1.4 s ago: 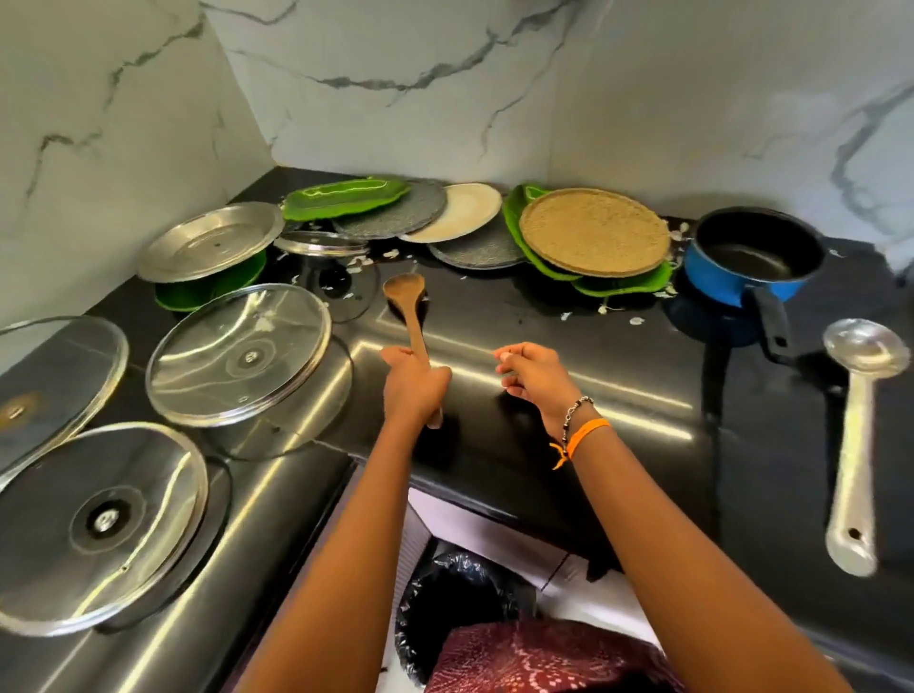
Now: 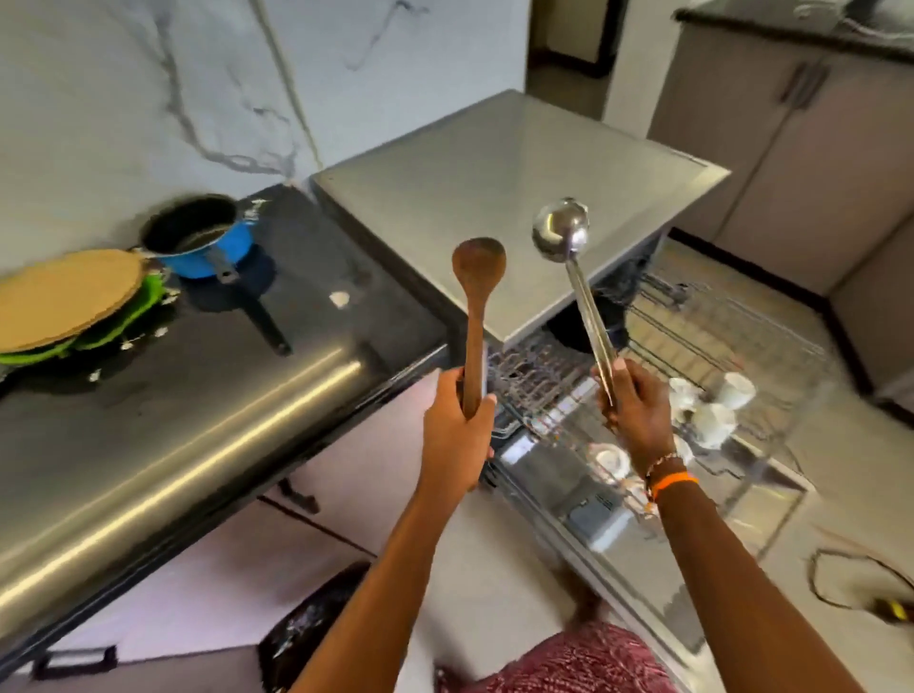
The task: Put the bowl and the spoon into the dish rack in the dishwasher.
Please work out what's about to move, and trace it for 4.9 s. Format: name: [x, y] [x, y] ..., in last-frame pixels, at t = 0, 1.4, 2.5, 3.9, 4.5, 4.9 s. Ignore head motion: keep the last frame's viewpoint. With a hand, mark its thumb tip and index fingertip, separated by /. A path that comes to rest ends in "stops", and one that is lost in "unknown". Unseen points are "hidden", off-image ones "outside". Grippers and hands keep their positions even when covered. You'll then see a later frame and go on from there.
wooden spoon: [476, 336] [626, 322] [656, 311] [665, 321] stops
steel ladle: [586, 303] [647, 330] [632, 339] stops
black bowl: [588, 321] [588, 321] [588, 321] [585, 353] stops
left hand: [487, 392]/[479, 378] [628, 333]/[636, 326] [614, 360]/[621, 363] [598, 390]/[569, 384] [590, 407]/[571, 376] [595, 389]/[570, 372]
right hand: [616, 358]/[594, 377] [669, 343]/[672, 357] [680, 325]/[667, 313] [622, 363]/[617, 342] [617, 377]/[609, 355] [620, 369]/[609, 350]

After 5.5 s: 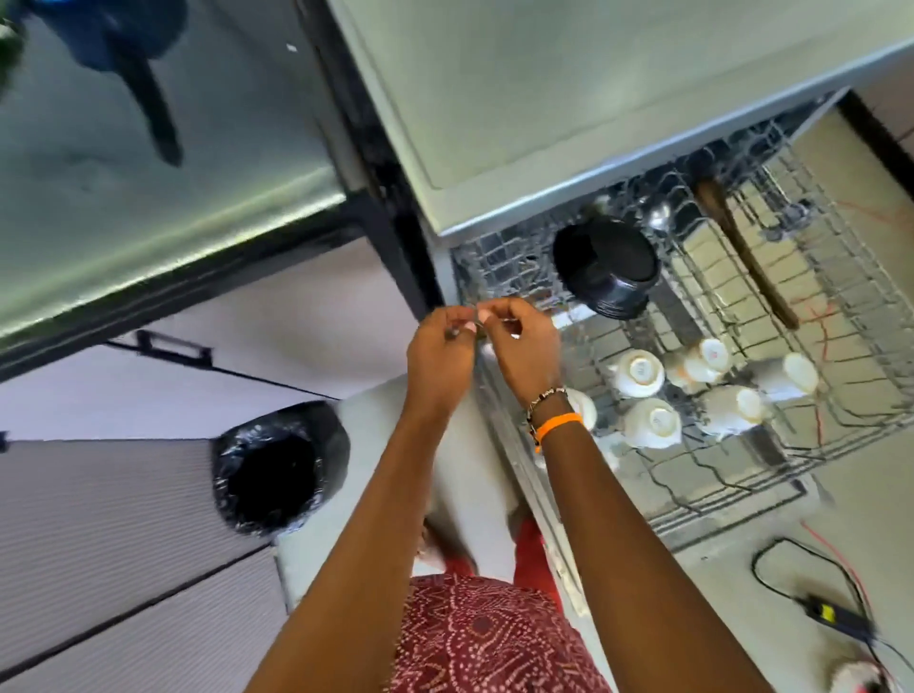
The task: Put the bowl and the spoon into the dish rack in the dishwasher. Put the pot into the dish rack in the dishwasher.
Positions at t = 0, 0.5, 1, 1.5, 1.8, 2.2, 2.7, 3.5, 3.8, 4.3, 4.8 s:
blue saucepan: [100, 17] [100, 17] [100, 17] outside outside outside [565, 151] [554, 263] [528, 253] stops
left hand: [465, 328]/[477, 316] [47, 380]/[64, 362] outside outside outside outside/[4, 70] [462, 337]/[488, 319] [553, 341]/[544, 328] [543, 331]/[544, 301] [555, 337]/[555, 316] [544, 293]/[523, 228]
right hand: [485, 314]/[480, 309] [100, 353]/[104, 354] outside outside outside [70, 61]/outside [533, 391]/[565, 353] [599, 345]/[613, 333] [565, 331]/[577, 321] [599, 330]/[595, 319] [631, 300]/[625, 305]

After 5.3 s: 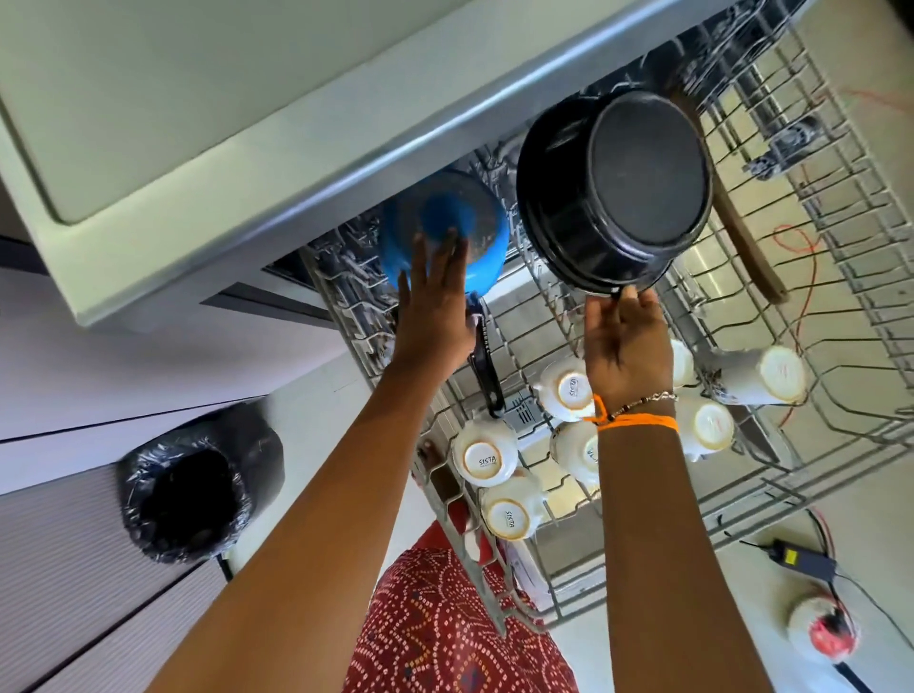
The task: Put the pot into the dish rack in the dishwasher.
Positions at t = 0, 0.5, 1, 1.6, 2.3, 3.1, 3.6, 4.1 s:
black bowl: [614, 190] [559, 194] [550, 215] [545, 179] [545, 179] [545, 179] [545, 179] hidden
upper wire dish rack with cups: [614, 300] [614, 300] [614, 300] [614, 300] [614, 300] [582, 288] [559, 204] [509, 109]
left hand: [465, 309]/[458, 230] [470, 301]/[455, 232] [469, 326]/[453, 233] [480, 315]/[454, 239] [636, 619]/[658, 576] [584, 603]/[631, 584] [554, 472]/[585, 444] [481, 350]/[508, 323]
right hand: [607, 283]/[585, 277] [573, 283]/[581, 258] [584, 305]/[591, 262] [589, 271]/[604, 246] [763, 500]/[758, 464] [742, 506]/[762, 494] [698, 377]/[699, 381] [633, 238]/[634, 228]

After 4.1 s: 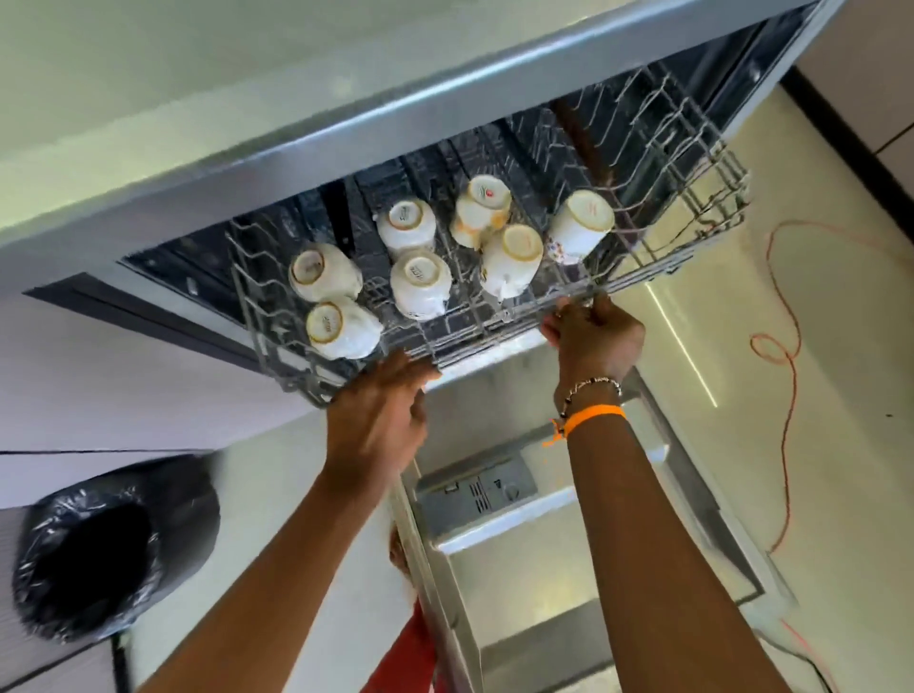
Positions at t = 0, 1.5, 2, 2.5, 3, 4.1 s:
upper wire dish rack with cups: [464, 186] [418, 217] stops
lower wire dish rack: hidden [463, 294] [464, 306] [509, 397] [542, 486] [483, 549]
left hand: [407, 406]/[437, 380] [434, 366]/[440, 353] [431, 393]/[431, 362] [487, 555]/[486, 517] [526, 658]/[520, 613] outside
right hand: [569, 308]/[567, 298] [518, 315]/[505, 297] [458, 338]/[467, 320] [530, 513]/[546, 510] [574, 610]/[584, 594] outside

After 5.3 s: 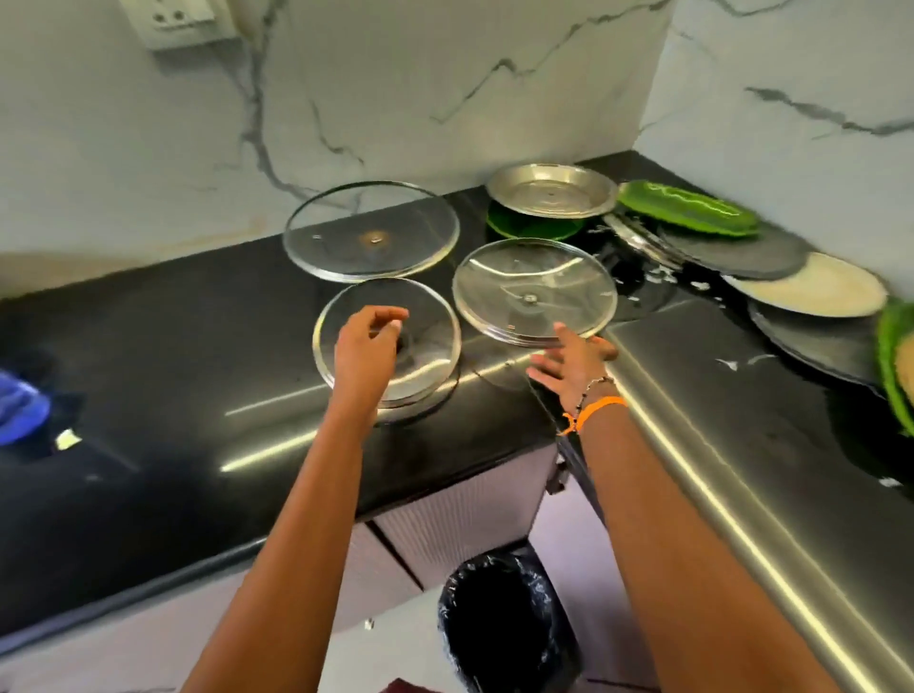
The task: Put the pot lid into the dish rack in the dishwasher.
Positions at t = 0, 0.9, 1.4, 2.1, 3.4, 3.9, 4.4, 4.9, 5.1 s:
larger glass lid with black knob: [534, 291] [520, 370] outside hidden outside outside outside outside outside
smaller glass lid with black knob: [388, 340] [419, 356] outside outside outside outside outside outside outside
left hand: [393, 325]/[408, 314] [380, 369]/[394, 363] [497, 654]/[510, 684] outside outside outside outside outside outside
right hand: [548, 326]/[563, 337] [592, 450]/[597, 437] outside unknown

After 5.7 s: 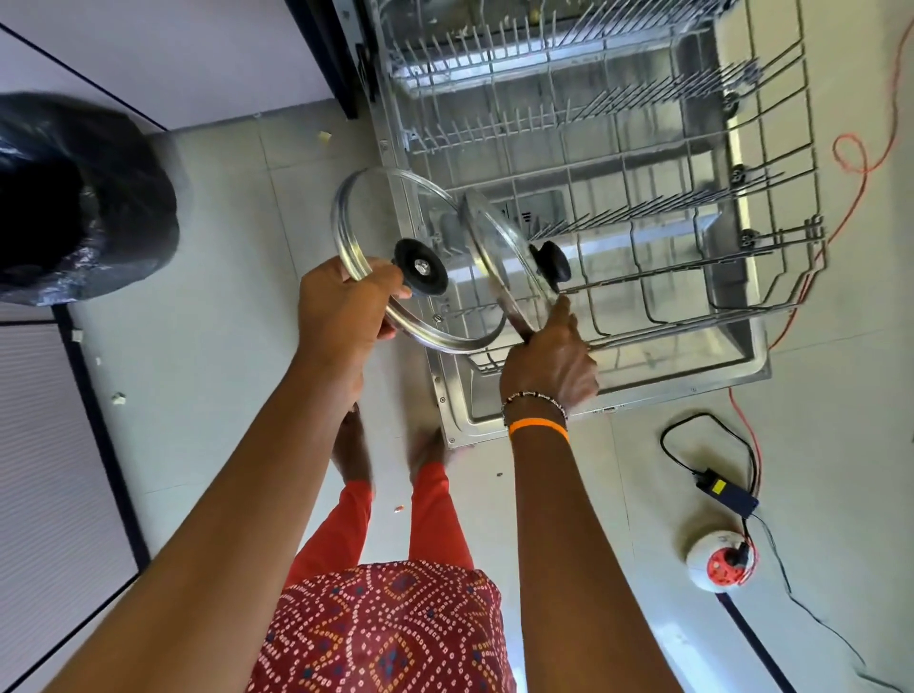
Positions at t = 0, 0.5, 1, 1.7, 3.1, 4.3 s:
larger glass lid with black knob: [514, 267] [503, 268] [545, 234] [513, 221] [465, 233] [570, 252]
smaller glass lid with black knob: [420, 261] [396, 278] [418, 269] [391, 258] [342, 257] [472, 249]
left hand: [398, 276]/[400, 265] [379, 296]/[376, 288] [401, 290]/[399, 277] [337, 311]/[359, 277] [298, 324]/[316, 282] [403, 309]/[435, 265]
right hand: [540, 339]/[574, 294] [519, 345]/[560, 284] [558, 306]/[582, 263] [519, 313]/[542, 287] [475, 260]/[476, 224] [617, 239]/[619, 229]

